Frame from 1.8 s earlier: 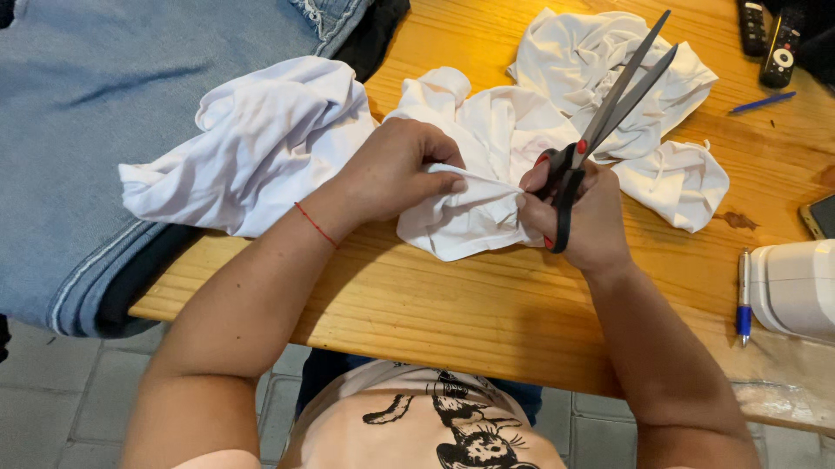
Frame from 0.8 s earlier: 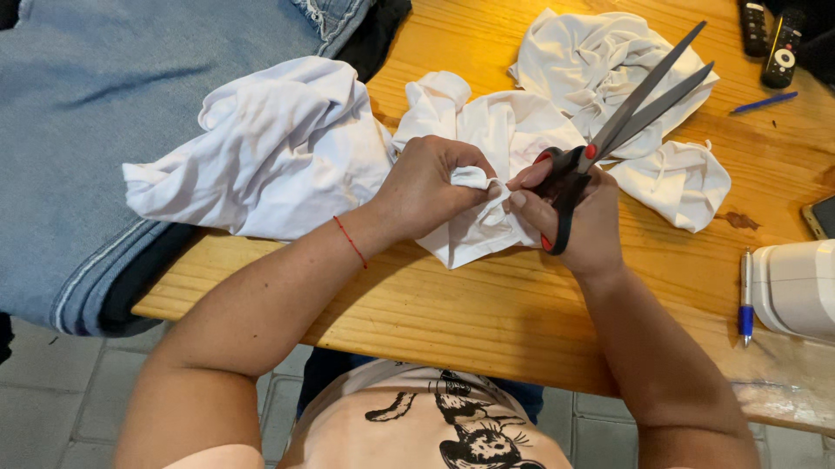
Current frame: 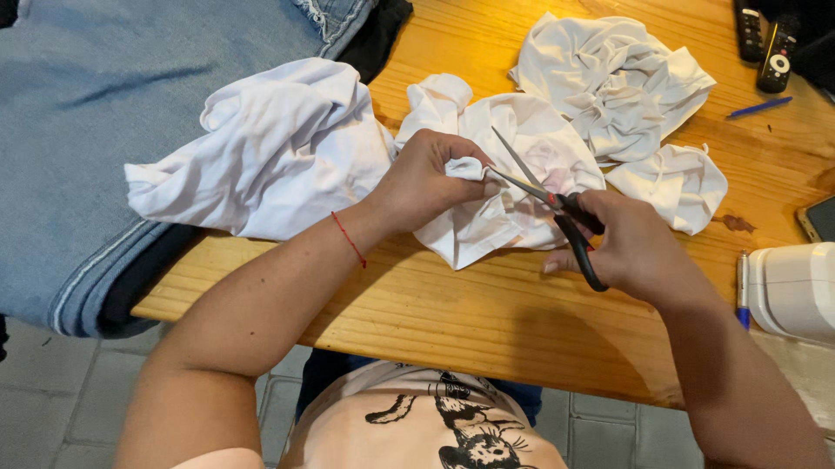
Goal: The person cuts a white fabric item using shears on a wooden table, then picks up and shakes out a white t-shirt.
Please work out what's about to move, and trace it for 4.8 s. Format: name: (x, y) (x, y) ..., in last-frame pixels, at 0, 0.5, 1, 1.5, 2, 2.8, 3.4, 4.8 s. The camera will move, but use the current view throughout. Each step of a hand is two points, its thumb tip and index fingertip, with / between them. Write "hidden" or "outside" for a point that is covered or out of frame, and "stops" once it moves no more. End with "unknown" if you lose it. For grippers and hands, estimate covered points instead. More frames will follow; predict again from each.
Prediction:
black and red handled scissors: (551, 199) (536, 205) (549, 212) (547, 215) (540, 206) (561, 218) (572, 226) (569, 227)
white fabric piece with pink print: (502, 172) (501, 173) (503, 172) (501, 172) (498, 173) (498, 173) (506, 200) (495, 203)
left hand: (499, 187)/(496, 180) (490, 188)/(484, 189) (487, 182)/(485, 182) (497, 191)/(496, 184) (497, 195)/(498, 182) (443, 224)/(434, 200) (433, 160)/(451, 161) (430, 184)/(463, 169)
right hand: (543, 266)/(583, 239) (527, 264)/(575, 251) (544, 257)/(591, 247) (539, 260)/(582, 248) (533, 245)/(577, 238) (556, 256)/(608, 249) (554, 264)/(606, 255) (561, 256)/(615, 259)

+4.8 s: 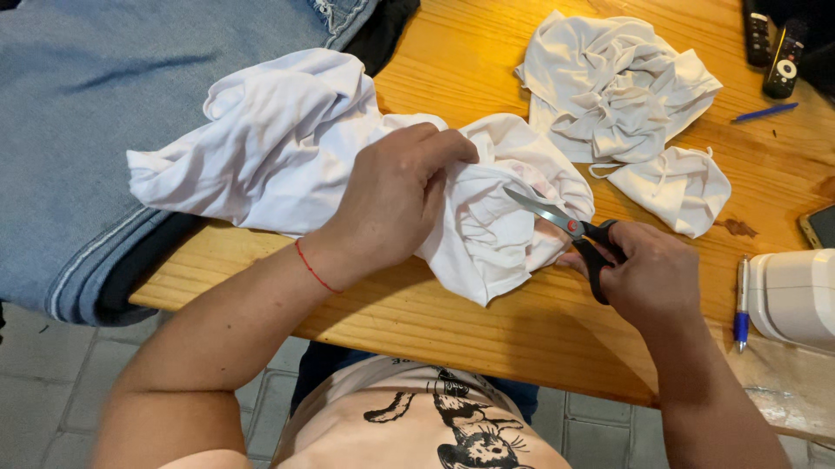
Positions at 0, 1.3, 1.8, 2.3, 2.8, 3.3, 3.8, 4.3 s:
black and red handled scissors: (571, 225) (557, 228) (555, 227) (550, 222) (547, 218) (554, 223) (538, 215) (545, 222)
left hand: (434, 177)/(468, 163) (489, 183)/(491, 180) (480, 189)/(491, 183) (479, 191)/(486, 183) (477, 190)/(485, 182) (473, 190)/(477, 182) (481, 198)/(486, 194) (479, 197)/(484, 189)
right hand: (562, 255)/(616, 259) (547, 267)/(602, 265) (546, 263)/(601, 263) (543, 264)/(600, 260) (540, 259)/(596, 255) (553, 255)/(606, 255) (531, 258)/(580, 244) (543, 256)/(591, 255)

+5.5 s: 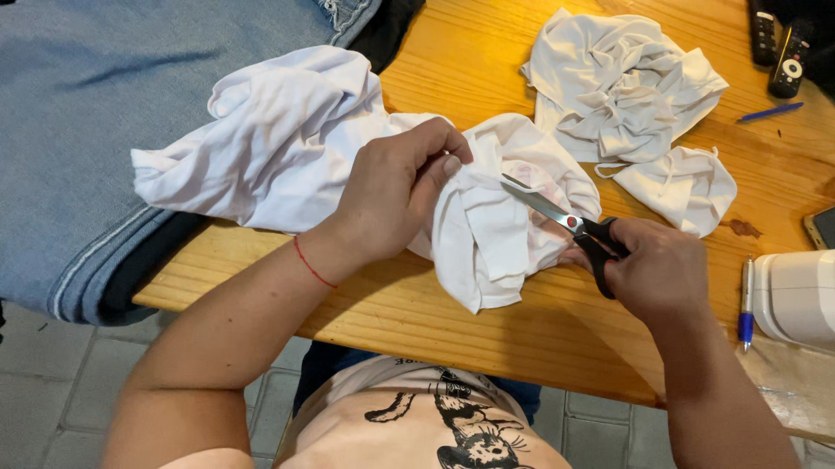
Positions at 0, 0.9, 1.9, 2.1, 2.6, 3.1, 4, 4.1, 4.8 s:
black and red handled scissors: (571, 221) (567, 224) (552, 223) (548, 220) (547, 217) (551, 220) (574, 169) (556, 156) (509, 166)
white fabric piece with pink print: (501, 202) (499, 206) (498, 206) (498, 206) (496, 206) (496, 206) (491, 204) (490, 205) (483, 211)
left hand: (452, 160)/(461, 164) (472, 201)/(464, 194) (477, 189)/(480, 187) (475, 194)/(480, 192) (472, 196)/(479, 196) (475, 194)/(479, 192) (480, 196)/(483, 190) (478, 195)/(486, 189) (478, 196)/(474, 188)
right hand: (569, 252)/(618, 254) (565, 257)/(623, 258) (551, 262)/(608, 259) (544, 260)/(603, 257) (545, 258)/(603, 250) (551, 250)/(598, 242) (547, 229)/(606, 229) (565, 222)/(592, 223) (496, 200)/(492, 188)

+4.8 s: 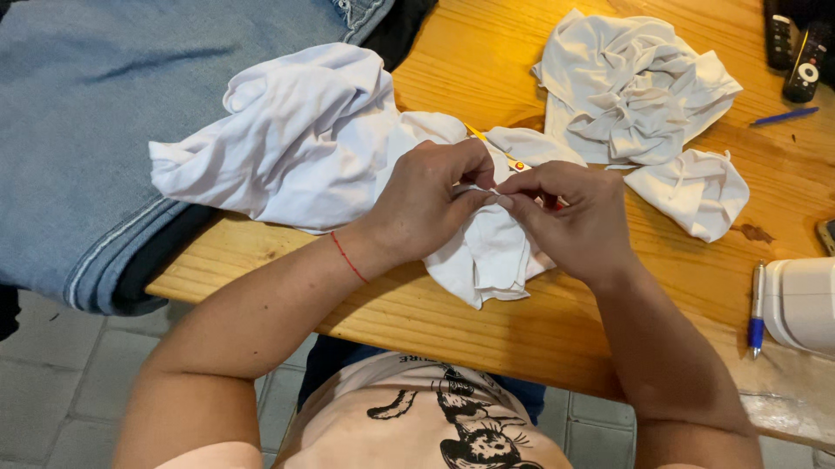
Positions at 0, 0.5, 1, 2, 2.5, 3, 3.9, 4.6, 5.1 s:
white fabric piece with pink print: (493, 210) (497, 204) (495, 200) (492, 188) (499, 189) (504, 188) (505, 187) stops
left hand: (488, 194)/(485, 186) (470, 220)/(462, 213) (454, 213)/(451, 189) (498, 171)/(477, 161) (482, 153)/(505, 140) (499, 171)/(498, 169) (492, 184)/(495, 178) (501, 171)/(497, 178) (509, 185)/(501, 187)
right hand: (507, 199)/(502, 187) (539, 173)/(537, 175) (549, 169)/(551, 169) (536, 192)/(533, 190) (546, 201)/(547, 201) (546, 191)/(547, 195) (546, 194)/(551, 193) (549, 198)/(555, 199) (546, 197)/(549, 197)

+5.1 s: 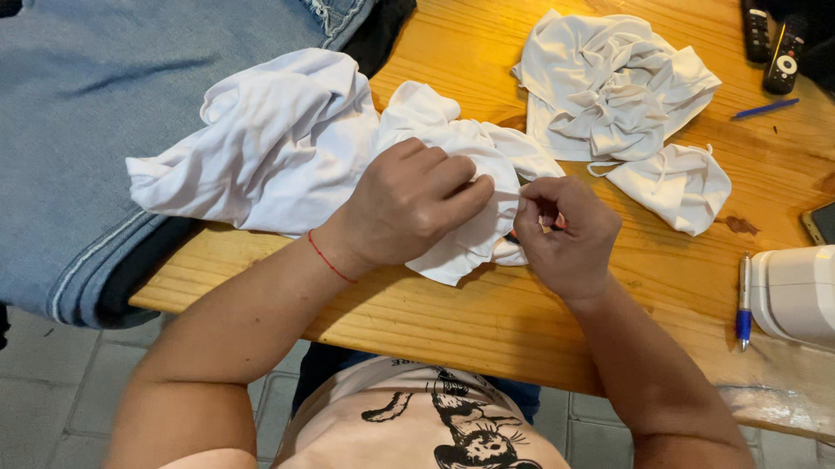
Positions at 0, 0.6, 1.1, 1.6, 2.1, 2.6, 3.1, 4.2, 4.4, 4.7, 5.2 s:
black and red handled scissors: (514, 231) (514, 231) (514, 231) (514, 231) (514, 231) (514, 231) (499, 165) (509, 176) (531, 174) (594, 173) (532, 206)
left hand: (485, 185)/(477, 187) (477, 178)/(467, 186) (453, 173)/(459, 174) (479, 170)/(477, 179) (485, 184)/(486, 176) (496, 201)/(489, 188) (484, 191)/(477, 178) (483, 185)/(484, 173) (479, 175)/(480, 167) (476, 176)/(466, 160) (471, 188)/(475, 96)
right hand: (526, 195)/(529, 196) (507, 186)/(505, 189) (516, 186)/(526, 193) (509, 188)/(518, 189) (494, 203)/(508, 193) (491, 201)/(501, 186) (518, 218)/(527, 200) (526, 234)/(554, 227) (566, 226)/(593, 235) (574, 247)/(598, 205) (542, 273)/(585, 235)

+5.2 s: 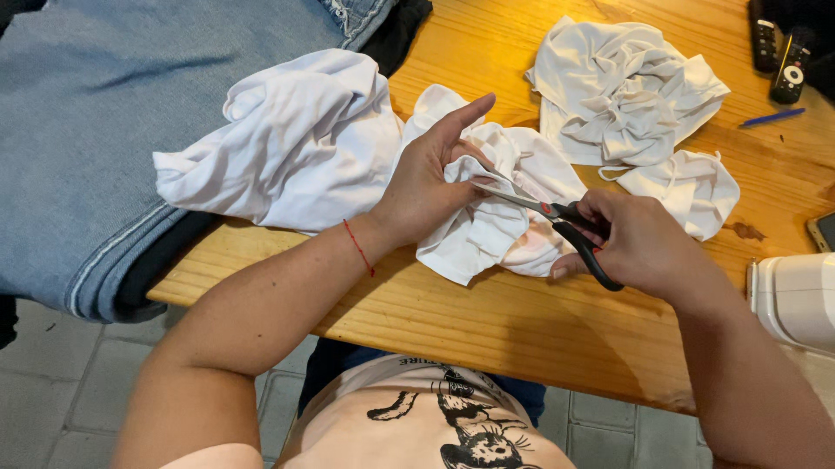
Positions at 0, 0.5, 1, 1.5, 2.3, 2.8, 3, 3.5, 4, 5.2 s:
black and red handled scissors: (545, 208) (546, 212) (560, 219) (543, 213) (562, 219) (569, 225) (564, 225) (566, 224) (570, 227) (577, 231)
left hand: (486, 190)/(492, 100) (493, 195)/(495, 106) (493, 190)/(496, 182) (498, 197)/(492, 198) (472, 183)/(468, 176) (480, 203)/(471, 188) (487, 206)/(473, 185) (470, 206)/(476, 209) (475, 178)/(485, 177) (485, 160)/(480, 166)
right hand: (552, 275)/(595, 239) (552, 260)/(601, 239) (555, 261)/(613, 253) (541, 261)/(592, 237) (557, 259)/(611, 248) (560, 262)/(613, 251) (556, 261)/(614, 252) (559, 260)/(615, 252) (563, 261)/(613, 254) (563, 266)/(609, 254)

